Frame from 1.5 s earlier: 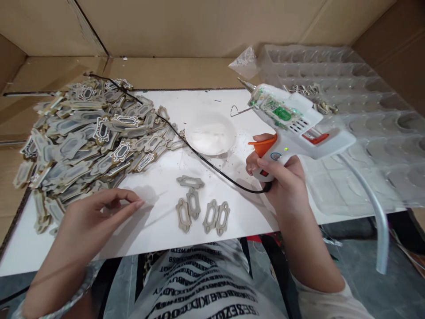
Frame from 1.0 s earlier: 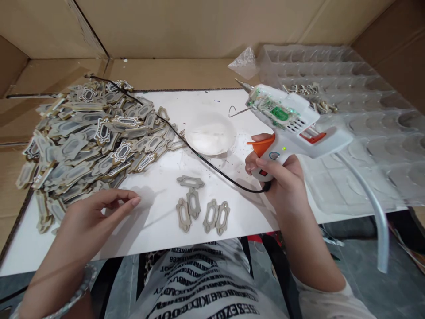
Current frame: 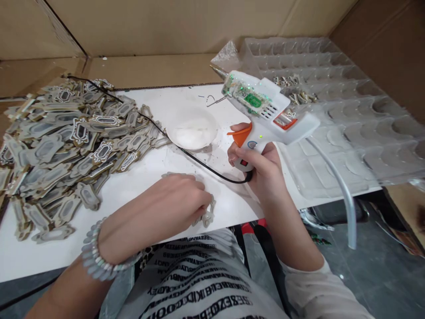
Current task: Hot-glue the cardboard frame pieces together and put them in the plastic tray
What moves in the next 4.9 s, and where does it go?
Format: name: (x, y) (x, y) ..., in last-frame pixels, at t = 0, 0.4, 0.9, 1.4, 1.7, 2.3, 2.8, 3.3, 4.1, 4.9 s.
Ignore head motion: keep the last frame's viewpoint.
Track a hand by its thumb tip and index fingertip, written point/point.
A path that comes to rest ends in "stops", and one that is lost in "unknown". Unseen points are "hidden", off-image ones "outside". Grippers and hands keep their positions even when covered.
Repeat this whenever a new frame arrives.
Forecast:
white hot glue gun: (263, 111) (264, 110) (264, 109) (264, 110) (264, 110) (262, 113) (254, 115) (255, 114) (260, 112) (259, 113)
grey frame piece: (209, 213) (210, 213) (209, 214) (209, 214) (210, 209) (206, 190) stops
left hand: (198, 205)/(195, 216) (197, 206)/(200, 220) (207, 205)/(211, 217) (202, 204)/(206, 214) (204, 196)/(207, 202) (123, 205)/(118, 199) (127, 210)/(125, 208) (141, 205)/(147, 206) (194, 204)/(201, 202) (193, 217)/(196, 204)
right hand: (235, 149)/(235, 130) (236, 148)/(239, 150) (236, 148)/(239, 148) (236, 148)/(238, 154) (235, 149)/(235, 140) (234, 151)/(237, 134) (230, 150)/(235, 136) (231, 150)/(233, 134) (233, 150)/(233, 133) (233, 150)/(234, 137)

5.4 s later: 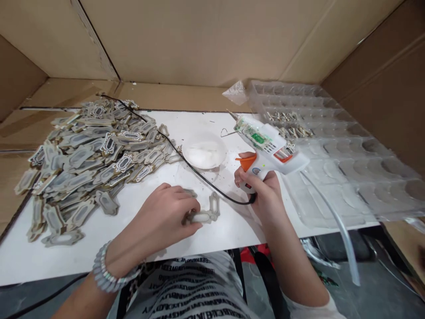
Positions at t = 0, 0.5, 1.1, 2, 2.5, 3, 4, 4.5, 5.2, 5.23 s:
white hot glue gun: (266, 147) (229, 122) (244, 134) (212, 185) (211, 186) (212, 184) (235, 160) (210, 189) stops
grey frame piece: (201, 216) (192, 167) (155, 142) (122, 133) (124, 135) (124, 134) (129, 131) (129, 130) (131, 133) (131, 133)
left hand: (199, 221)/(195, 217) (202, 172)/(196, 163) (174, 158)/(169, 156) (149, 147)/(144, 156) (150, 148)/(143, 157) (151, 148)/(144, 156) (150, 142)/(147, 148) (145, 139)/(144, 142) (150, 145)/(147, 143) (150, 145)/(147, 143)
right hand: (239, 172)/(239, 161) (198, 159)/(206, 141) (215, 155)/(212, 156) (207, 173)/(199, 178) (212, 173)/(202, 180) (211, 173)/(202, 180) (212, 162)/(215, 166) (204, 181)/(197, 184) stops

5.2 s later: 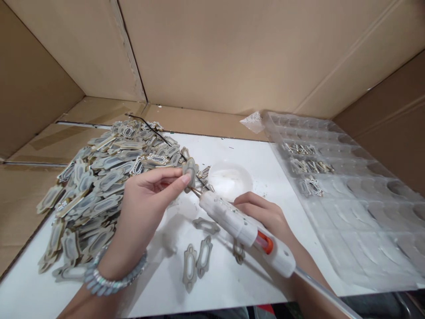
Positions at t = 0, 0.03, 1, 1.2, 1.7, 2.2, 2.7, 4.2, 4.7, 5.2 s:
white hot glue gun: (242, 227) (242, 227) (240, 225) (235, 220) (243, 202) (242, 198) (247, 193) (251, 202) (241, 205) (240, 207)
grey frame piece: (189, 173) (189, 173) (188, 170) (187, 168) (120, 144) hidden hidden hidden hidden hidden
grey frame piece: (206, 226) (206, 226) (206, 226) (206, 226) (206, 226) (206, 226) (205, 225) (189, 181) (194, 188) (193, 189)
left hand: (191, 177)/(188, 175) (191, 177)/(188, 174) (189, 177)/(186, 174) (188, 176)/(185, 176) (128, 146)/(113, 139) (108, 130)/(101, 135) (198, 230)/(206, 223) (197, 181)/(195, 165) (201, 188)/(199, 170) (201, 189)/(200, 172)
right hand: (237, 219)/(229, 223) (237, 219)/(230, 223) (240, 219)/(232, 222) (249, 212)/(236, 212) (249, 206)/(241, 202) (248, 203)/(240, 201) (245, 198)/(243, 200) (236, 210)/(249, 218) (234, 214)/(251, 221) (235, 214)/(251, 224)

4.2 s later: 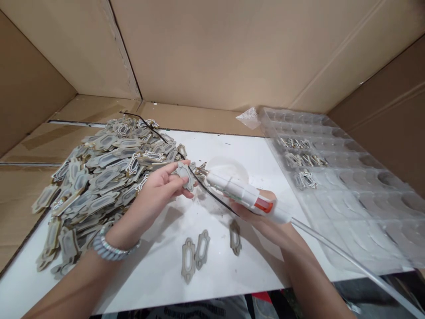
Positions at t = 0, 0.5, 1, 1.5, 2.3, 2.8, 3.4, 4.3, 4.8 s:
white hot glue gun: (246, 195) (237, 199) (236, 200) (236, 201) (239, 199) (266, 186) (231, 208) stops
grey frame piece: (185, 176) (190, 183) (189, 184) (190, 184) (191, 186) (184, 179) (183, 173) stops
left hand: (193, 176)/(191, 162) (197, 183)/(195, 166) (196, 184)/(196, 168) (197, 183)/(196, 168) (197, 190)/(200, 176) (191, 177)/(192, 171) (184, 172)/(185, 164) (185, 173)/(186, 164) (181, 172)/(182, 160)
right hand: (231, 204)/(245, 211) (230, 208)/(246, 214) (231, 208)/(246, 216) (231, 207)/(247, 218) (230, 206)/(248, 213) (243, 192)/(252, 202) (233, 213)/(245, 223) stops

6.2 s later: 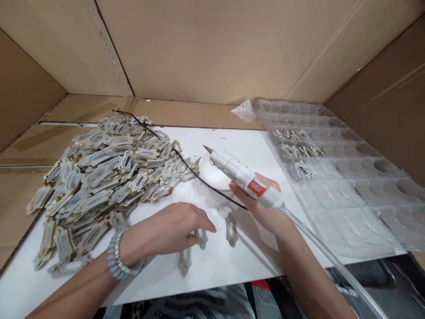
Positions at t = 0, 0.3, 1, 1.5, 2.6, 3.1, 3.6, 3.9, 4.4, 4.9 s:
white hot glue gun: (244, 178) (245, 178) (249, 177) (236, 195) (224, 196) (224, 195) (238, 184) (242, 182) (239, 189) (223, 204)
grey frame piece: (201, 236) (195, 214) (191, 196) (174, 171) (173, 172) (172, 172) (176, 172) (180, 170) (174, 169) (173, 168)
left hand: (198, 236)/(217, 234) (193, 221)/(203, 209) (196, 202)/(197, 197) (182, 169)/(175, 165) (181, 170)/(175, 166) (180, 169)/(174, 165) (184, 173)/(172, 166) (184, 173)/(177, 163) (177, 169)/(172, 158) (177, 169)/(168, 160)
right hand: (233, 184)/(250, 197) (234, 185)/(252, 198) (234, 182)/(243, 195) (230, 199)/(240, 208) (228, 202)/(234, 209) (228, 201)/(237, 210) (230, 189)/(239, 199) (231, 187)/(246, 199) (227, 196)/(243, 206) (224, 209)/(234, 217)

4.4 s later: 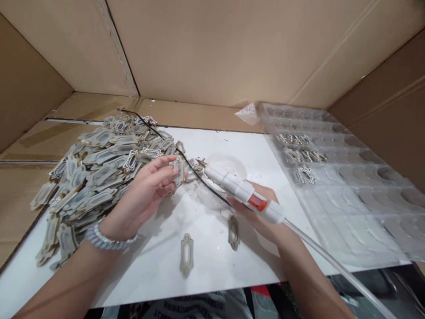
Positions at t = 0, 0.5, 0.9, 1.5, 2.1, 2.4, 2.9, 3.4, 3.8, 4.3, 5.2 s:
white hot glue gun: (242, 191) (227, 206) (225, 205) (225, 205) (227, 196) (234, 191) (240, 186) (245, 186) (255, 180) (235, 195) (230, 198)
grey frame piece: (179, 169) (179, 169) (181, 169) (180, 169) (177, 166) (166, 168) hidden hidden hidden hidden hidden
grey frame piece: (187, 254) (187, 254) (187, 254) (187, 254) (187, 254) (187, 254) (187, 254) (197, 218) (201, 182) (178, 167) (182, 169)
left hand: (182, 169)/(176, 158) (181, 169)/(172, 160) (184, 172)/(174, 163) (182, 172)/(172, 163) (177, 166)/(169, 159) (163, 171)/(164, 168) (171, 249)/(198, 242) (187, 220)/(195, 219) (194, 192)/(203, 191) (178, 177)/(181, 175) (179, 177)/(181, 177)
right hand: (231, 198)/(247, 208) (227, 211)/(238, 220) (227, 210)/(239, 220) (230, 211)/(241, 219) (235, 203)/(232, 207) (236, 199)/(240, 207) (238, 195)/(246, 203) (235, 192)/(251, 203) (234, 188)/(245, 198) (230, 200)/(238, 209) (234, 203)/(240, 212)

